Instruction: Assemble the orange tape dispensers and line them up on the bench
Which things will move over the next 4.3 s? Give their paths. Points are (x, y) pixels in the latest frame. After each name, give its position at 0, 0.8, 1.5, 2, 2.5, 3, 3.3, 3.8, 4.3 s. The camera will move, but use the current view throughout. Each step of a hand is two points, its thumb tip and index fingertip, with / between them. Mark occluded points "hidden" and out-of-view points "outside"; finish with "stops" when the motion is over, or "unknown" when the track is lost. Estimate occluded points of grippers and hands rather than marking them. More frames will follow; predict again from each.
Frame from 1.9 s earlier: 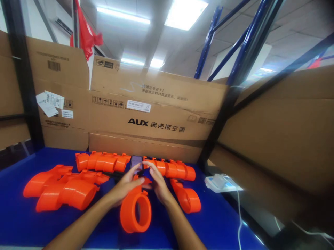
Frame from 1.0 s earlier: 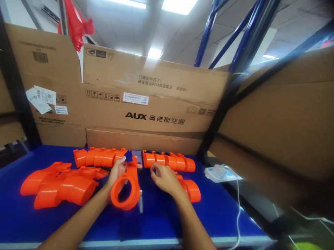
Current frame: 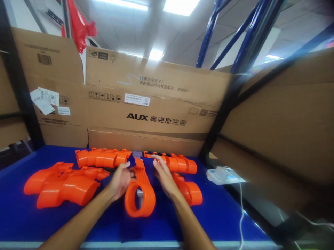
orange tape dispenser: (139, 194) (152, 182) (150, 177) (135, 165) (134, 165) (151, 183) (147, 184) (143, 167) (172, 164)
blue plastic guard plate: (149, 165) (150, 164) (150, 164) (148, 170) (147, 170) (148, 165) (142, 167) (134, 159) (153, 147)
left hand: (131, 162)/(141, 163) (136, 168)/(135, 157) (138, 172)/(136, 155) (139, 168)/(135, 156) (138, 167)/(133, 157) (138, 171)/(139, 157) (135, 162)/(136, 164) (125, 155)/(127, 158) (127, 156)/(127, 149)
right hand: (154, 161)/(152, 156) (154, 166)/(151, 157) (150, 170)/(149, 159) (145, 178)/(148, 159) (144, 178)/(147, 159) (155, 164)/(146, 169) (155, 164)/(145, 162) (144, 176)/(147, 162) (180, 163)/(179, 160)

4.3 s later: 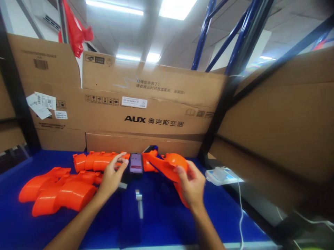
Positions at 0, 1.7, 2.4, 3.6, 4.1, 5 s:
orange tape dispenser: (170, 167) (206, 196) stops
orange tape dispenser: (122, 158) (119, 155) (133, 168) (117, 168) (120, 171) (132, 191)
left hand: (126, 160)/(125, 153) (126, 160)/(129, 153) (138, 183)/(142, 178) (116, 157)/(122, 157) (121, 159)/(123, 158) (136, 167)/(136, 166)
right hand: (178, 165)/(177, 162) (214, 182)/(206, 176) (145, 150)/(143, 154) (132, 185)/(124, 182) (134, 175)/(132, 175) (155, 157)/(154, 159)

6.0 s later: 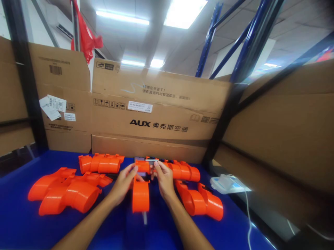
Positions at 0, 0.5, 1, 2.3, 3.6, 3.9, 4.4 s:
orange tape dispenser: (141, 192) (140, 191) (141, 191) (133, 187) (139, 199) stops
small metal blade: (149, 160) (143, 160) (144, 159) (138, 159) hidden hidden hidden
left hand: (138, 166)/(141, 164) (137, 166)/(140, 163) (137, 166)/(140, 162) (132, 162)/(133, 172) (140, 172)/(140, 167) stops
right hand: (155, 162)/(151, 164) (160, 163)/(149, 158) (162, 163)/(152, 160) (148, 184)/(149, 181) (150, 173)/(147, 163) (155, 174)/(154, 175) (152, 182)/(154, 179)

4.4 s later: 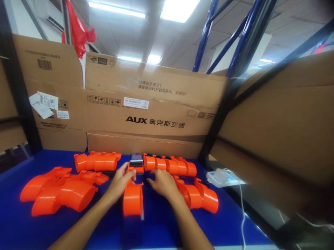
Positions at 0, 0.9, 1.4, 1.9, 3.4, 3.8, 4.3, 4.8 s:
orange tape dispenser: (133, 195) (133, 197) (134, 197) (134, 199) (134, 210) (138, 213) (133, 213) (128, 206)
black roller piece: (136, 164) (138, 165) (137, 165) (138, 166) (143, 170) (142, 172) hidden hidden
left hand: (136, 170)/(137, 166) (137, 170)/(137, 167) (137, 169)/(137, 166) (138, 169)/(138, 167) (143, 174)/(142, 161) (145, 179)/(146, 168) (143, 176)/(140, 171) (135, 168)/(136, 161)
right hand: (149, 179)/(151, 175) (146, 184)/(146, 174) (147, 168)/(150, 164) (146, 172)/(150, 176) (151, 166)/(145, 160) (148, 169)/(146, 167) (143, 169)/(148, 170) (148, 166)/(145, 171)

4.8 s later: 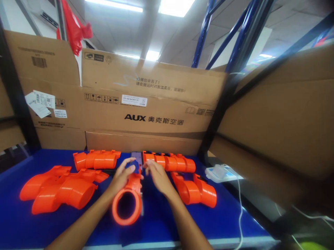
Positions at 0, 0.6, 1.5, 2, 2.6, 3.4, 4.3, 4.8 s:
orange tape dispenser: (128, 202) (128, 191) (133, 201) (130, 202) (130, 199) (147, 173) (147, 174) (133, 164)
blue plastic guard plate: hidden hidden (149, 170) (149, 167) (147, 163) (147, 163) (148, 164) (146, 169)
left hand: (134, 165)/(136, 158) (124, 160)/(133, 157) (131, 164)/(142, 164) (130, 164)/(143, 163) (127, 161)/(140, 161) (135, 169)/(130, 154) (136, 171)/(132, 154) (135, 168)/(131, 156)
right hand: (147, 163)/(144, 168) (155, 187)/(152, 182) (156, 167)/(155, 166) (160, 157)/(158, 155) (153, 160)/(146, 154) (151, 166)/(149, 157) (150, 170)/(149, 156) (143, 177)/(145, 160)

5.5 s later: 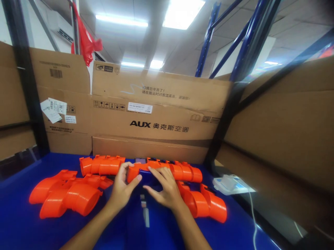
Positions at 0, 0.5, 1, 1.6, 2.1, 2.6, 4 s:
orange tape dispenser: (137, 173) (156, 175) (143, 172) (129, 161) (130, 160) (131, 165) hidden
orange tape dispenser: (112, 166) (112, 166) (112, 166) (112, 166) (112, 166) (112, 166) (151, 174)
blue plastic guard plate: (150, 178) (163, 157) (155, 154) (135, 149) (133, 154) hidden hidden
left hand: (139, 174)/(133, 164) (148, 189)/(145, 165) (141, 177)/(137, 162) (133, 166)/(129, 155) (136, 162)/(130, 156) (136, 165)/(130, 160) (146, 189)/(160, 166)
right hand: (148, 185)/(149, 167) (167, 167)/(158, 162) (157, 166)/(147, 170) (160, 166)/(152, 169) (162, 166)/(153, 171) (162, 166)/(153, 171) (161, 164)/(154, 165)

